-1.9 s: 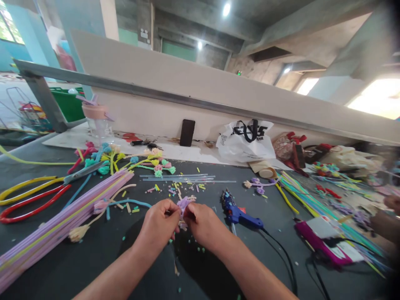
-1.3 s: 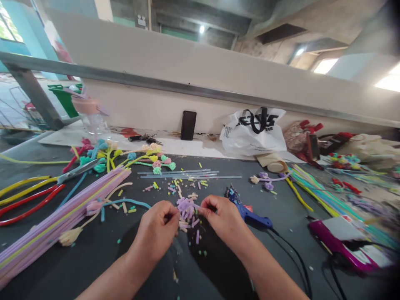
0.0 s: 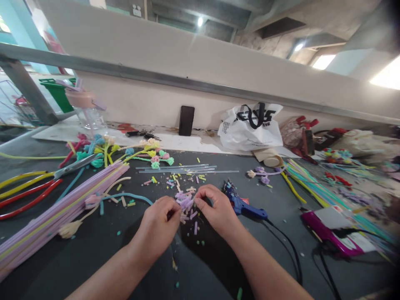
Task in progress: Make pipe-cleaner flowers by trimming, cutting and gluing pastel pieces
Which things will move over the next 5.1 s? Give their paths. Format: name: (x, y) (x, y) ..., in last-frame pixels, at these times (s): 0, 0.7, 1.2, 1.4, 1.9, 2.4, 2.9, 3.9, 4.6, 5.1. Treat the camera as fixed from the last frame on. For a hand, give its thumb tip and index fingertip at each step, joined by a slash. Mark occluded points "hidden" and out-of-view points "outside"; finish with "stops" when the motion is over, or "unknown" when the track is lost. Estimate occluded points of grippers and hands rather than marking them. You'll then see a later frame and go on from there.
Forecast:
short lilac pipe-cleaner piece: hidden hidden hidden hidden hidden hidden hidden (201, 194) (193, 208) (192, 210)
left hand: (175, 210)/(179, 219) (176, 210)/(178, 218) (176, 211)/(179, 220) (178, 212)/(180, 220) (178, 203)/(176, 209) (178, 204)/(176, 211) (176, 207)/(176, 213) (179, 212)/(180, 219) (181, 215)/(183, 225) (182, 216)/(184, 226)
right hand: (197, 199)/(198, 203) (194, 200)/(194, 204) (193, 200)/(193, 205) (193, 200)/(192, 204) (202, 194)/(199, 198) (196, 214)/(196, 217) (200, 226)/(198, 225) (207, 198)/(202, 197) (202, 206)/(199, 213) (201, 209)/(198, 215)

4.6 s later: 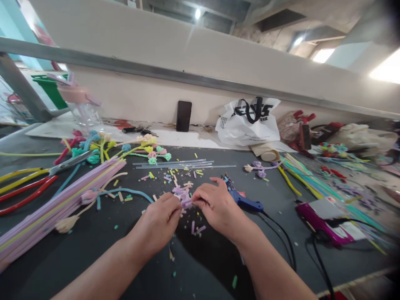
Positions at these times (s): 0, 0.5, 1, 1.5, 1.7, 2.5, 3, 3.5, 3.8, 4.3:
blue hot glue gun: (241, 200) (241, 200) (241, 200) (241, 200) (241, 200) (241, 200) (241, 200) (246, 205) (234, 245) (226, 236)
left hand: (178, 208)/(179, 218) (179, 209)/(180, 219) (178, 209)/(180, 218) (177, 208)/(179, 216) (177, 207)/(179, 215) (175, 203)/(177, 211) (174, 205)/(175, 214) (175, 205)/(178, 214) (174, 205)/(177, 213) (171, 204)/(177, 212)
right hand: (198, 199)/(196, 206) (198, 202)/(195, 208) (198, 203)/(194, 209) (199, 198)/(194, 205) (196, 197)/(190, 200) (206, 187)/(196, 182) (252, 203)/(239, 182) (240, 210)/(236, 196) (220, 228)/(219, 227) (220, 230)/(221, 236)

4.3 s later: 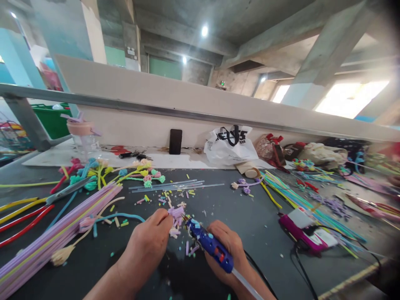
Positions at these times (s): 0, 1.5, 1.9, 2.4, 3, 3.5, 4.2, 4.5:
blue hot glue gun: (211, 244) (212, 244) (208, 246) (212, 238) (211, 227) (230, 232) stops
left hand: (165, 223)/(170, 230) (167, 218)/(168, 227) (169, 220)/(171, 228) (167, 218)/(170, 227) (174, 223)/(177, 228) stops
right hand: (209, 245)/(210, 250) (211, 246)/(218, 251) (208, 248)/(212, 252) (211, 239)/(212, 239) (225, 231)/(208, 212) (206, 231)/(188, 220) (199, 234)/(181, 224) (206, 228)/(192, 217)

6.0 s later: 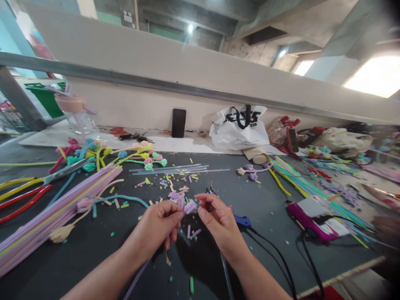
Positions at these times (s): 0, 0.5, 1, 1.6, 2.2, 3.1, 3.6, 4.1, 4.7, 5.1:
lilac pipe-cleaner flower with stem: (189, 208) (191, 210) (192, 211) (191, 212) (189, 206) (171, 175) (189, 171) (173, 165) (167, 175) (177, 185)
left hand: (185, 212)/(183, 219) (184, 216)/(186, 222) (185, 217)/(188, 222) (184, 217)/(188, 221) (182, 211)/(183, 219) (175, 185)/(172, 186) (191, 188)/(190, 188) (179, 174)/(177, 180) (166, 185)/(163, 187) (175, 194)/(171, 199)
right hand: (200, 209)/(197, 199) (196, 218)/(195, 203) (195, 217)/(194, 208) (196, 217)/(193, 207) (208, 208)/(203, 202) (174, 194)/(180, 200) (194, 189)/(190, 195) (178, 192)/(172, 205) (218, 167)/(212, 174) (251, 185)/(244, 194)

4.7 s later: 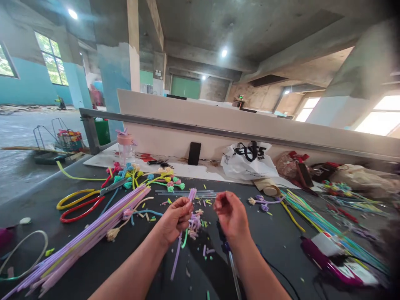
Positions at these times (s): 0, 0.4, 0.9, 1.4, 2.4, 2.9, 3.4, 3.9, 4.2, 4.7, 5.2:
blue hot glue gun: (224, 242) (224, 242) (232, 236) (235, 235) (224, 231) (224, 230) (224, 230) (234, 222) (241, 232) (230, 222) (230, 222)
lilac pipe-cleaner flower with stem: (191, 197) (198, 204) (197, 204) (199, 207) (200, 204) (201, 205) (201, 206) (195, 200) (189, 187) (180, 201) (182, 204)
short lilac pipe-cleaner piece: hidden hidden hidden hidden hidden hidden hidden hidden hidden (196, 222) (191, 215)
left hand: (191, 203)/(187, 205) (196, 212)/(192, 216) (196, 211)/(192, 218) (197, 213)/(194, 219) (197, 211)/(198, 217) (198, 211)/(198, 218) (199, 212)/(197, 219) (192, 207)/(192, 213) (190, 195)/(187, 200) (179, 208)/(177, 213) (180, 210)/(179, 218)
right hand: (228, 193)/(223, 198) (252, 209)/(248, 216) (249, 256)/(235, 231) (249, 249)/(235, 232) (214, 236)/(219, 241) unknown

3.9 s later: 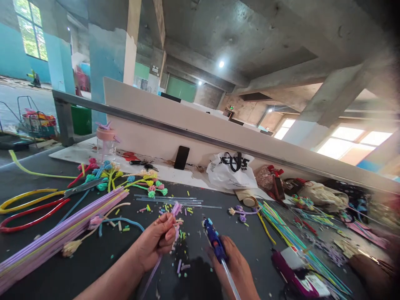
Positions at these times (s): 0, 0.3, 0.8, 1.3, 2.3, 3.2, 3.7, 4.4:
blue hot glue gun: (214, 241) (219, 248) (211, 244) stops
lilac pipe-cleaner flower with stem: (176, 210) (171, 196) (160, 210) (161, 214) (168, 225) stops
short lilac pipe-cleaner piece: hidden hidden (175, 233) (170, 225) (172, 223) (171, 226) hidden hidden
left hand: (172, 218)/(171, 224) (171, 205)/(167, 210) (157, 218)/(154, 224) (158, 221)/(156, 230) (164, 233)/(158, 240) (165, 239)/(158, 242) (164, 235)/(157, 240) (166, 235)/(160, 240)
right hand: (209, 248)/(213, 248) (220, 260)/(221, 248) (182, 234)/(176, 232) (174, 233)/(171, 240) (177, 222)/(176, 229) (175, 223)/(176, 226) (182, 221)/(180, 218) (176, 228)/(176, 218)

